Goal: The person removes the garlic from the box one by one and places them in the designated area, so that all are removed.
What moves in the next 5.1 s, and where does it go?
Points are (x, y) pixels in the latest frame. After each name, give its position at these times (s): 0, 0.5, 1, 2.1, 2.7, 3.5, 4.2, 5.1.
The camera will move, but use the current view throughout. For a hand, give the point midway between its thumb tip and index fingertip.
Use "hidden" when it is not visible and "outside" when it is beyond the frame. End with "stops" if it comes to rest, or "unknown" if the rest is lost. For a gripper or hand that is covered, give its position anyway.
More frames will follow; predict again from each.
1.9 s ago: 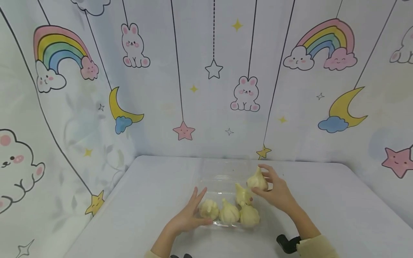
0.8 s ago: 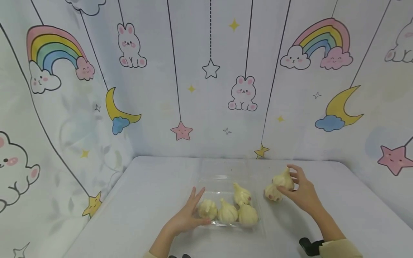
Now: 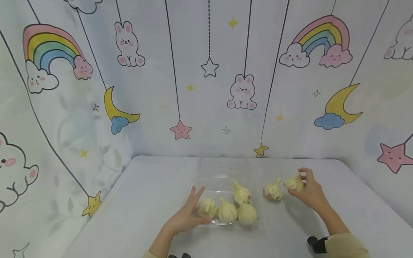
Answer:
pale yellow garlic bulb: (295, 184) (293, 185) (291, 188) (288, 195) stops
right hand: (297, 181) (295, 183) (291, 185) (289, 186) (288, 180) (272, 175) (255, 177) (240, 185)

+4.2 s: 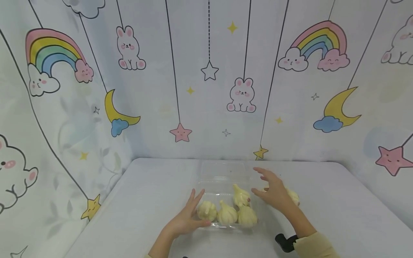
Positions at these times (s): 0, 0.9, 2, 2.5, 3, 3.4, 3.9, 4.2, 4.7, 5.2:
pale yellow garlic bulb: (241, 197) (241, 197) (241, 197) (240, 195) (241, 193) (241, 190) (244, 185) (250, 183) (262, 181) (273, 178)
right hand: (255, 180) (240, 187) (231, 193) (232, 192) (233, 189) (236, 188) (242, 182) (249, 181) (262, 178) (274, 175)

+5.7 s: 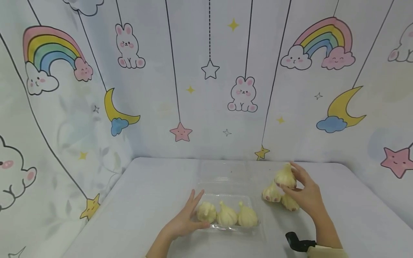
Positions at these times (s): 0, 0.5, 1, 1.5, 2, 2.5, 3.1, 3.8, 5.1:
pale yellow garlic bulb: (285, 178) (301, 177) (311, 179) (314, 184) (312, 190) (311, 195) (308, 196) stops
right hand: (288, 174) (305, 172) (314, 174) (317, 179) (313, 185) (312, 192) (309, 193) (311, 190) (293, 176)

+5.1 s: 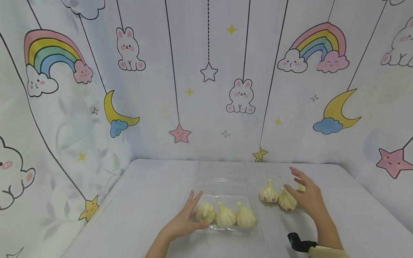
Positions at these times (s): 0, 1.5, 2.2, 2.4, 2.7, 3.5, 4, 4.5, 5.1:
right hand: (290, 177) (246, 183) (219, 191) (213, 194) (203, 199) (196, 204) stops

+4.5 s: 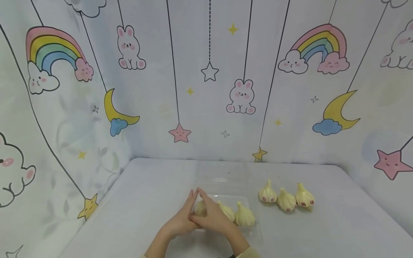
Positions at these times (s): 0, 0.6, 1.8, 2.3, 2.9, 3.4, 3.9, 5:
pale yellow garlic bulb: (201, 209) (200, 209) (202, 205) (205, 201) (212, 198) (227, 193) (243, 189) (270, 195)
right hand: (195, 203) (195, 203) (198, 203) (200, 196) (210, 195) (226, 188) (244, 185) (270, 191)

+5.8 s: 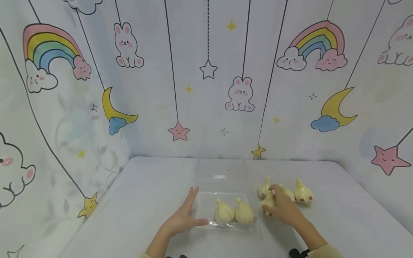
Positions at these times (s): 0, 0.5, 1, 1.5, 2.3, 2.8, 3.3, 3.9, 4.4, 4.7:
right hand: (268, 200) (268, 199) (272, 196) (270, 191) (249, 195) (233, 203) (224, 206) (218, 210) (213, 207) (212, 206)

